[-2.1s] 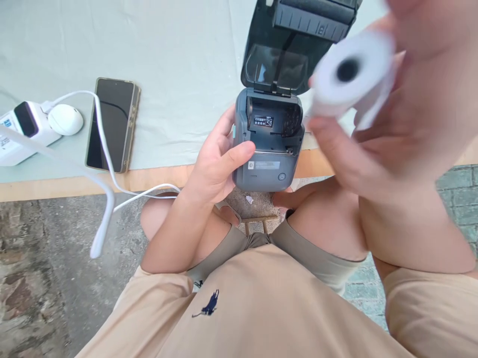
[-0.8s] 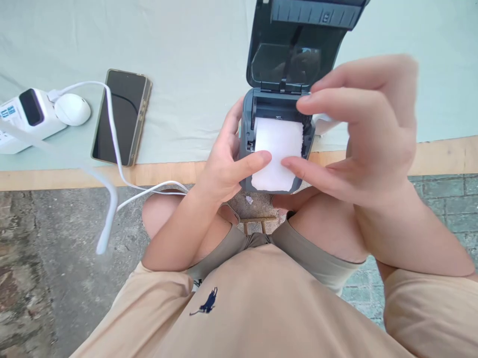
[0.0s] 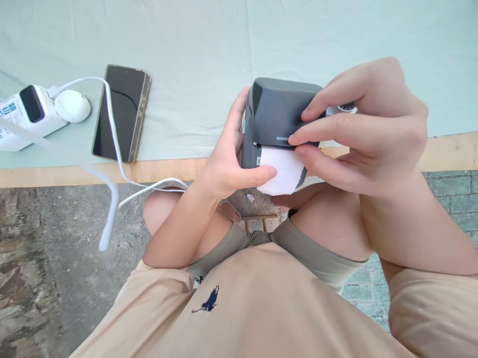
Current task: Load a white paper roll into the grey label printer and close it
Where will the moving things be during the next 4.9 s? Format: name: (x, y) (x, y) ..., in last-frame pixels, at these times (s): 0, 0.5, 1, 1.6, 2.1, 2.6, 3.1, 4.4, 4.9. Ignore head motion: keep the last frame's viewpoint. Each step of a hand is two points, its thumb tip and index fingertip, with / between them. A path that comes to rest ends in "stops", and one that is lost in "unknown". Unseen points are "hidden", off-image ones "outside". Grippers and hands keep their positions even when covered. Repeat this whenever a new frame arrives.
grey label printer: (279, 134) (280, 137) (280, 135) (274, 133) (281, 131) (286, 128) (282, 128) (284, 126) (285, 126)
white paper roll with narrow core: (281, 169) (277, 179) (279, 174) (268, 169) (276, 158) (284, 140) (391, 58) hidden (398, 65)
thin white paper roll with wide ribbed core: (341, 110) (341, 110) (341, 110) (341, 110) (341, 110) (341, 110) (341, 110) (367, 78) (294, 113)
left hand: (277, 170)/(254, 86) (270, 136)/(274, 123) (243, 108)/(275, 100) (237, 113)/(260, 119) (243, 106)/(272, 114) (263, 119)/(278, 106) (256, 118)/(273, 107) (258, 112)/(275, 101) (266, 118)/(273, 100)
right hand: (302, 147)/(296, 144) (291, 156)/(288, 113) (304, 143)/(294, 99) (290, 144)/(291, 90) (314, 114)/(307, 90) (294, 120)/(290, 112) (389, 70)/(400, 4) (355, 95)/outside (306, 117)/(305, 114)

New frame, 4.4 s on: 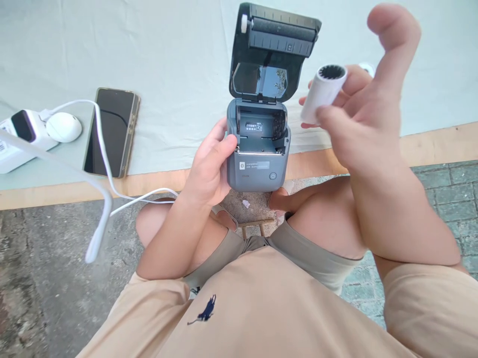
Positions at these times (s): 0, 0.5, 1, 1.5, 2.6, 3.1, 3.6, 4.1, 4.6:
grey label printer: (259, 137) (260, 137) (254, 136) (257, 137) (256, 146) (256, 148) (255, 143) (258, 142) (251, 138)
thin white paper roll with wide ribbed core: (323, 94) (267, 125) (249, 142) (258, 149) (256, 174) (254, 181) (259, 148) (264, 147) (355, 91)
left hand: (234, 127)/(250, 117) (241, 132)/(248, 116) (241, 141)/(245, 124) (255, 157)/(242, 110) (226, 125)/(248, 119) (217, 121)/(245, 127) (233, 135)/(242, 111) (239, 137)/(245, 112) (219, 127)/(234, 110)
right hand: (317, 109)/(348, 30) (278, 129)/(276, 127) (250, 179)/(256, 165) (297, 112)/(300, 56) (264, 153)/(261, 114) (266, 169)/(254, 106) (317, 71)/(317, 68) (265, 151)/(261, 128) (335, 104)/(333, 83)

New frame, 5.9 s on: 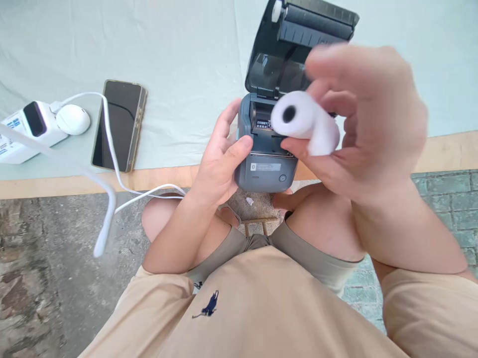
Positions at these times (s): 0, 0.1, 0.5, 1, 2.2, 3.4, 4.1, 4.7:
grey label printer: (270, 135) (269, 135) (267, 136) (269, 138) (268, 148) (271, 144) (268, 141) (266, 138)
white paper roll with narrow core: (305, 119) (296, 115) (273, 140) (270, 153) (266, 188) (266, 182) (272, 153) (446, 4)
left hand: (248, 129)/(249, 102) (249, 130)/(247, 103) (243, 127)/(247, 103) (262, 154)/(253, 103) (253, 139)/(264, 128) (226, 120)/(257, 123) (244, 127)/(254, 109) (237, 122)/(253, 107)
right hand: (293, 141)/(306, 94) (282, 138)/(290, 116) (284, 146)/(287, 149) unknown

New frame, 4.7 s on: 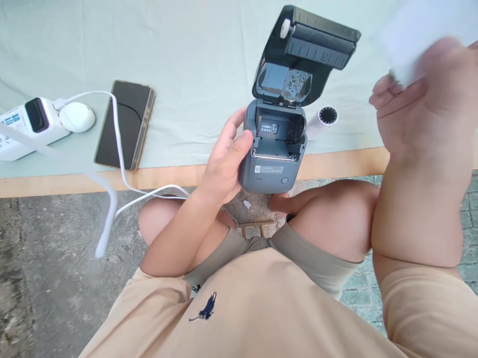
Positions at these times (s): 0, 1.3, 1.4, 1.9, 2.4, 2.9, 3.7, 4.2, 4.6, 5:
grey label printer: (274, 137) (276, 139) (277, 138) (276, 139) (278, 138) (278, 142) (278, 146) (277, 145) stops
white paper roll with narrow core: (422, 32) (371, 89) stops
thin white paper roll with wide ribbed core: (320, 122) (295, 119) (289, 126) (277, 150) (280, 153) (278, 171) (278, 177) (278, 177) (278, 178) (278, 170)
left hand: (249, 121)/(262, 109) (263, 133)/(264, 110) (262, 133)/(263, 110) (260, 139)/(262, 110) (273, 172)/(256, 109) (277, 167)/(259, 109) (257, 137)/(269, 118) (245, 119)/(272, 117) (243, 120)/(267, 122) (248, 128)/(261, 107)
right hand: (446, 51)/(413, 14) (304, 134)/(307, 94) (302, 134)/(303, 102) (284, 167)/(287, 165) unknown

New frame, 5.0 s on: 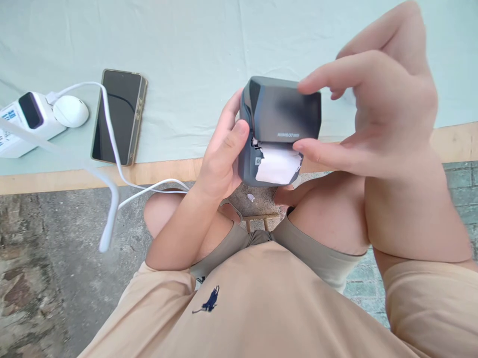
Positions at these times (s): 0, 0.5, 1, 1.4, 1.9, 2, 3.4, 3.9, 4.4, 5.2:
grey label printer: (278, 131) (278, 127) (281, 130) (273, 127) (275, 125) (276, 124) (287, 131) (279, 119) (271, 116) (279, 124)
white paper roll with narrow core: (396, 58) (396, 58) (396, 58) (396, 58) (396, 58) (396, 58) hidden hidden hidden (285, 135)
thin white paper roll with wide ribbed core: (279, 164) (281, 138) (284, 140) (413, 55) (331, 108) stops
left hand: (242, 116)/(258, 90) (256, 127)/(255, 87) (259, 126)/(260, 89) (249, 124)/(248, 88) (252, 122)/(252, 87) (251, 122)/(252, 85) (253, 143)/(252, 112) (259, 116)/(256, 83) (255, 121)/(250, 83) (275, 168)/(250, 84)
right hand: (301, 144)/(294, 93) (295, 124)/(288, 115) (291, 141)/(288, 116) (420, 52)/(378, 39) (317, 130)/(326, 92) (335, 126)/(364, 61) unknown

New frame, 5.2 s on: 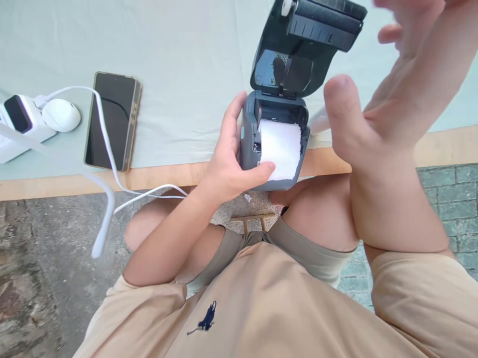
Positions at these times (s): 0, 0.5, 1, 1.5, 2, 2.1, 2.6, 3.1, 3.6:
grey label printer: (275, 132) (282, 139) (278, 142) (279, 142) (276, 147) (275, 147) (273, 137) (269, 140) (266, 137)
white paper roll with narrow core: (280, 145) (286, 165) (281, 174) (284, 181) (274, 191) (274, 190) (279, 175) (269, 180) (265, 169)
left hand: (271, 174)/(246, 93) (273, 193)/(243, 93) (276, 174)/(244, 96) (265, 178)/(249, 95) (266, 141)/(267, 127) (264, 141)/(268, 128) (238, 118)/(267, 117) (241, 121)/(259, 115) (238, 120)/(269, 115)
right hand: (305, 136)/(299, 126) (308, 140)/(308, 135) (295, 148)/(287, 156) (294, 155)/(286, 135) (281, 172)/(275, 122) (280, 167)/(276, 122) (290, 148)/(284, 103) (277, 164)/(282, 100) (279, 130)/(280, 79)

